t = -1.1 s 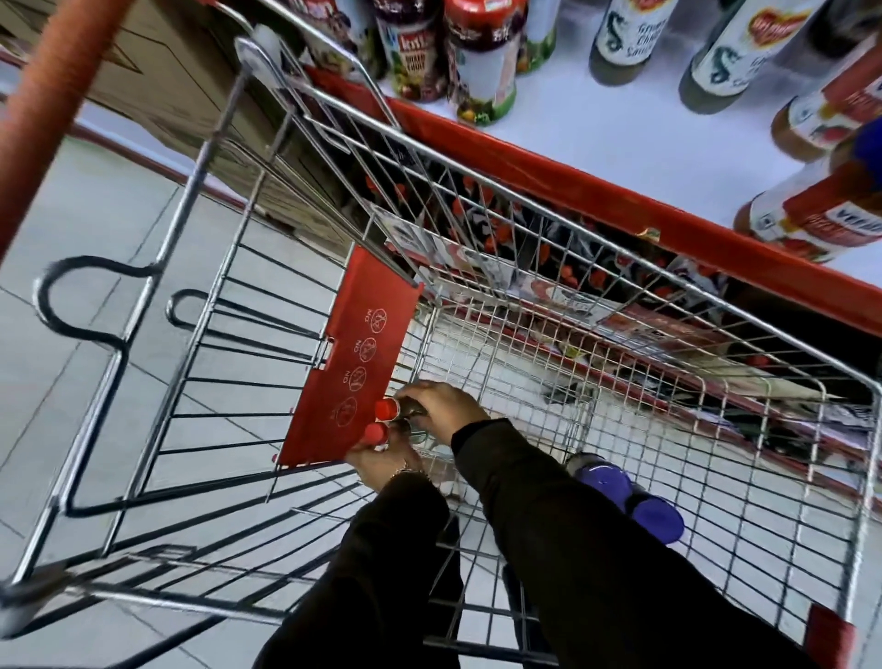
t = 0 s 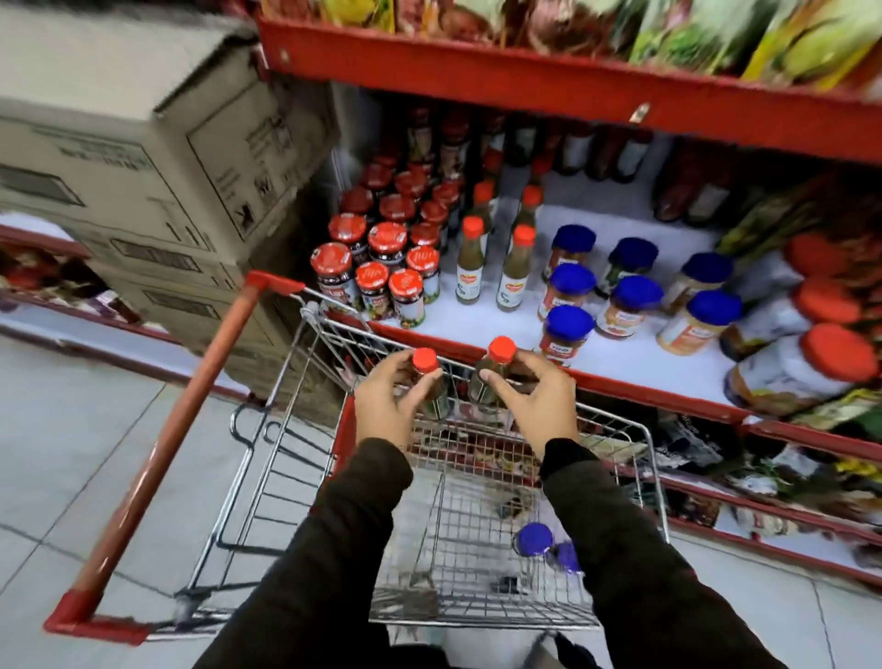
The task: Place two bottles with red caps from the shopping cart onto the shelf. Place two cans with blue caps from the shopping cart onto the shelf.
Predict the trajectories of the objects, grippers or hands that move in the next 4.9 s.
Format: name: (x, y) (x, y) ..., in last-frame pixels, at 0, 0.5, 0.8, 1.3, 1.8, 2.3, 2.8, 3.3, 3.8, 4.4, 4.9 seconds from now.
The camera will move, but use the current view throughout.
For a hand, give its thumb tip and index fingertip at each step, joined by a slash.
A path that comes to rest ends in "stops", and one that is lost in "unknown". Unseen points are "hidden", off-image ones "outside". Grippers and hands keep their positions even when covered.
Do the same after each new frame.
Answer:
green sauce bottle with red cap: (431, 385) (456, 300) (464, 309) stops
green sauce bottle with red cap: (491, 374) (510, 310) (510, 317) stops
dark jar with blue cap: (531, 539) (531, 539) (531, 539) (531, 539) (531, 539) (536, 541) (544, 509) (607, 414) (639, 345) stops
orange-label jar with blue cap: (564, 556) (564, 556) (564, 556) (564, 556) (564, 556) (569, 557) (601, 520) (703, 424) (718, 359) (701, 363) (701, 363)
left hand: (440, 374)/(426, 356) (466, 288)/(455, 268) (475, 291)/(465, 276) (483, 336)/(450, 306) (526, 503)/(512, 464) (539, 558)/(532, 527) (565, 532)/(542, 496) (632, 438)/(607, 395) (657, 366)/(640, 323) (646, 361)/(630, 320) (510, 315)/(495, 281)
right hand: (484, 373)/(499, 356) (501, 306)/(516, 295) (501, 311)/(516, 303) (533, 347)/(535, 336) (583, 527)/(588, 498) (582, 574)/(567, 542) (601, 548)/(601, 501) (695, 450)/(712, 405) (714, 375)/(739, 340) (715, 367)/(741, 326) (570, 313)/(596, 271)

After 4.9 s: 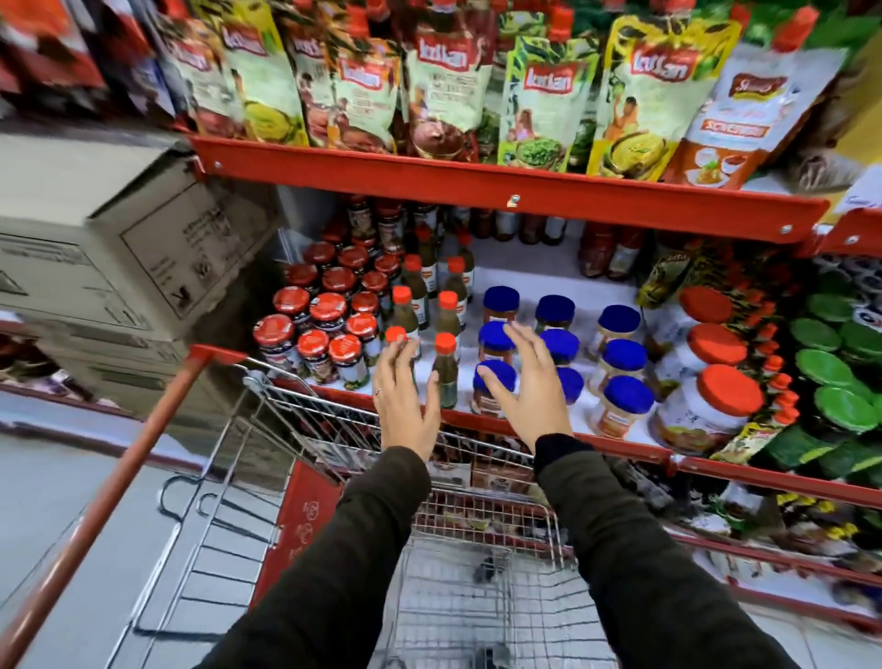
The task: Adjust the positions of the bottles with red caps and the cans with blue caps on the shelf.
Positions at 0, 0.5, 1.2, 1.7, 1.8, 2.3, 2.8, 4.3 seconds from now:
green sauce bottle with red cap: (397, 346) (401, 366) stops
left hand: (431, 373)/(415, 341) (399, 358)/(393, 338) (396, 357)/(388, 339) (394, 360)/(387, 341) (392, 361)/(387, 345) (403, 364)/(386, 338) (509, 406)/(513, 392) (618, 395)/(622, 398)
right hand: (484, 367)/(506, 328) (434, 362)/(443, 346) (434, 365)/(436, 347) (434, 368)/(440, 348) (434, 369)/(438, 350) (429, 375)/(440, 341) (569, 376)/(582, 371) (677, 416)/(644, 408)

